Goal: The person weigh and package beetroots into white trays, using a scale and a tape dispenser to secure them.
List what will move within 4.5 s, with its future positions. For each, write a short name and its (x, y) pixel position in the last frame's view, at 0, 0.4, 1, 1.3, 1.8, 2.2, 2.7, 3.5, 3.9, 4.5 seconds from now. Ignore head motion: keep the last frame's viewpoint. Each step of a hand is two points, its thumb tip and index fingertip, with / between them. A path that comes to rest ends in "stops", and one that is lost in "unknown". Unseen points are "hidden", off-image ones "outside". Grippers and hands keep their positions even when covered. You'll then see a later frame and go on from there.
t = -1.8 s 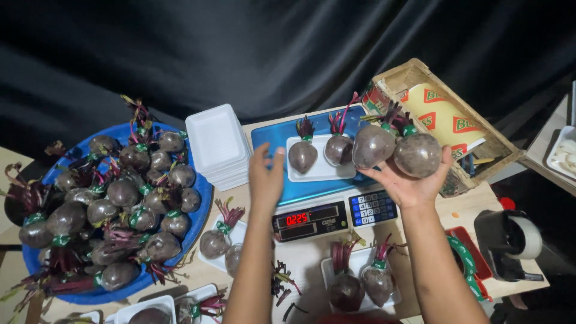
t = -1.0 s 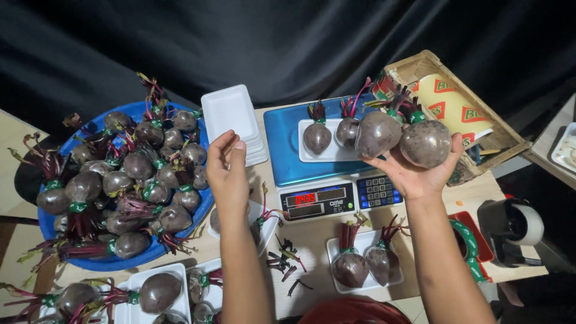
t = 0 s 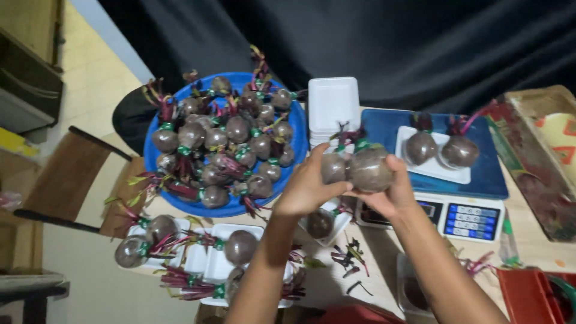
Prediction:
wrapped oval beetroot: (334, 168) (230, 147) (216, 117) (219, 114) stops
large round wrapped beetroot: (370, 169) (279, 161) (263, 161) stops
wrapped beetroot with thick dark stems: (420, 148) (420, 148) (420, 148) (420, 148) (420, 148) (425, 147) (430, 148) (431, 150) (433, 153) (432, 155)
green-handled knife: (508, 240) (508, 240) (508, 240) (508, 240) (508, 240) (508, 240) (508, 240) (508, 240) (508, 240) (491, 226)
left hand: (352, 189)/(328, 145) (242, 159)/(224, 134) (223, 126)/(209, 112) (238, 121)/(230, 111) (368, 143)/(364, 132) (424, 156)/(408, 134) (430, 161)/(413, 139) (432, 165)/(415, 140) (432, 168)/(421, 142) (439, 169)/(418, 142)
right hand: (392, 156)/(360, 154) (270, 162)/(275, 149) (259, 179)/(257, 148) (284, 196)/(282, 174) (376, 225)/(374, 222) (450, 161)/(475, 149) (438, 171)/(462, 148) (456, 182)/(483, 157) (466, 185)/(486, 163) (487, 232)/(506, 228)

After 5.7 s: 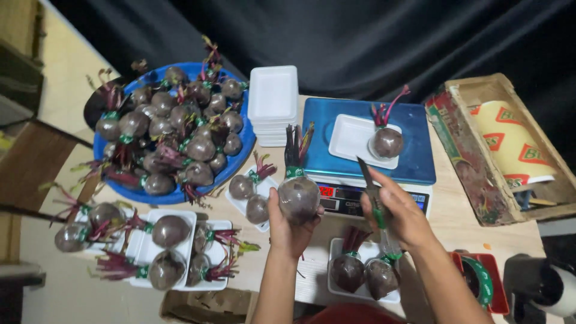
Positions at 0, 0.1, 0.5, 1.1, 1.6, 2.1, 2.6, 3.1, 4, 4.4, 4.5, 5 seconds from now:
wrapped beetroot with thick dark stems: (298, 197) (297, 204) (285, 217) (254, 211) (252, 207) (261, 206) (259, 203) (264, 206) (260, 211) (259, 211) (256, 212) (250, 217)
green-handled knife: (376, 205) (367, 218) (342, 242) (300, 248) (318, 238) (327, 236) (331, 235) hidden hidden hidden hidden (328, 249)
left hand: (272, 186)/(305, 187) (274, 192)/(304, 190) (276, 225)/(276, 196) (275, 221)/(251, 190) (278, 222)/(252, 183) (283, 225)/(260, 181) (281, 221)/(259, 180) (289, 223)/(269, 184) (284, 229)/(266, 190) (278, 225)/(264, 188) (264, 224)/(263, 187) (255, 231)/(253, 192)
right hand: (382, 192)/(368, 170) (367, 198)/(352, 171) (329, 213)/(313, 187) (283, 217)/(277, 183) (298, 215)/(296, 172) (306, 215)/(300, 175) (303, 209)/(299, 172) (303, 209)/(297, 180) (296, 214)/(291, 182) (293, 212)/(289, 178) (296, 215)/(290, 181) (306, 227)/(292, 194)

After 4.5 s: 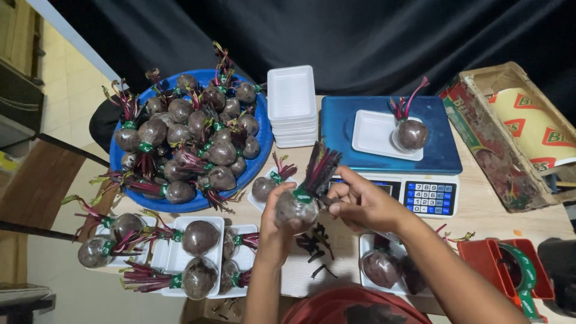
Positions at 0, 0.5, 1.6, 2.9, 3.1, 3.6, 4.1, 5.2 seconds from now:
wrapped beetroot with thick dark stems: (296, 210) (289, 216) (293, 224) (295, 227) (297, 229) (303, 233) (304, 236) (291, 226)
green-handled knife: hidden (373, 242) (358, 260) (362, 262) (363, 269) (362, 263) hidden (356, 274)
left hand: (303, 221)/(294, 186) (293, 230)/(284, 191) (316, 230)/(285, 206) (284, 224)/(285, 203) (281, 221)/(293, 210) (287, 222)/(296, 215) (287, 222)/(297, 215) (267, 209)/(300, 211)
right hand: (332, 212)/(322, 178) (346, 223)/(326, 191) (336, 229)/(319, 198) (332, 226)/(323, 208) (332, 241)/(319, 210) (329, 234)/(317, 199) (325, 226)/(322, 221) (321, 247)/(322, 242)

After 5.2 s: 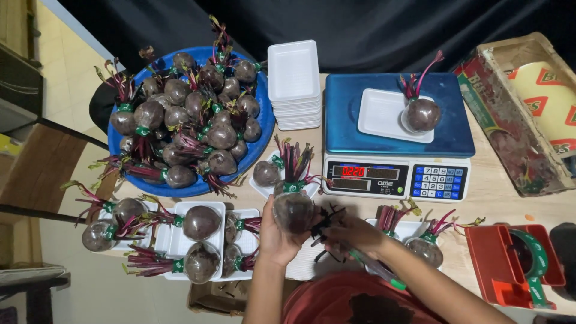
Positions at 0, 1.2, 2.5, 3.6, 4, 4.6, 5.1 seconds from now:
green-handled knife: (360, 257) (359, 230) hidden (369, 234) (365, 235) (367, 241) (368, 245)
left hand: (269, 193)/(303, 195) (285, 196)/(321, 208) (289, 194)/(328, 206) (292, 201)/(302, 192) (289, 203)/(302, 191) (295, 203)/(308, 190) (264, 195)/(290, 195)
right hand: (324, 231)/(325, 226) (329, 199)/(312, 181) (342, 177)/(334, 153) (342, 198)/(329, 155) (336, 207)/(320, 175) (324, 206)/(310, 179) (338, 202)/(328, 183)

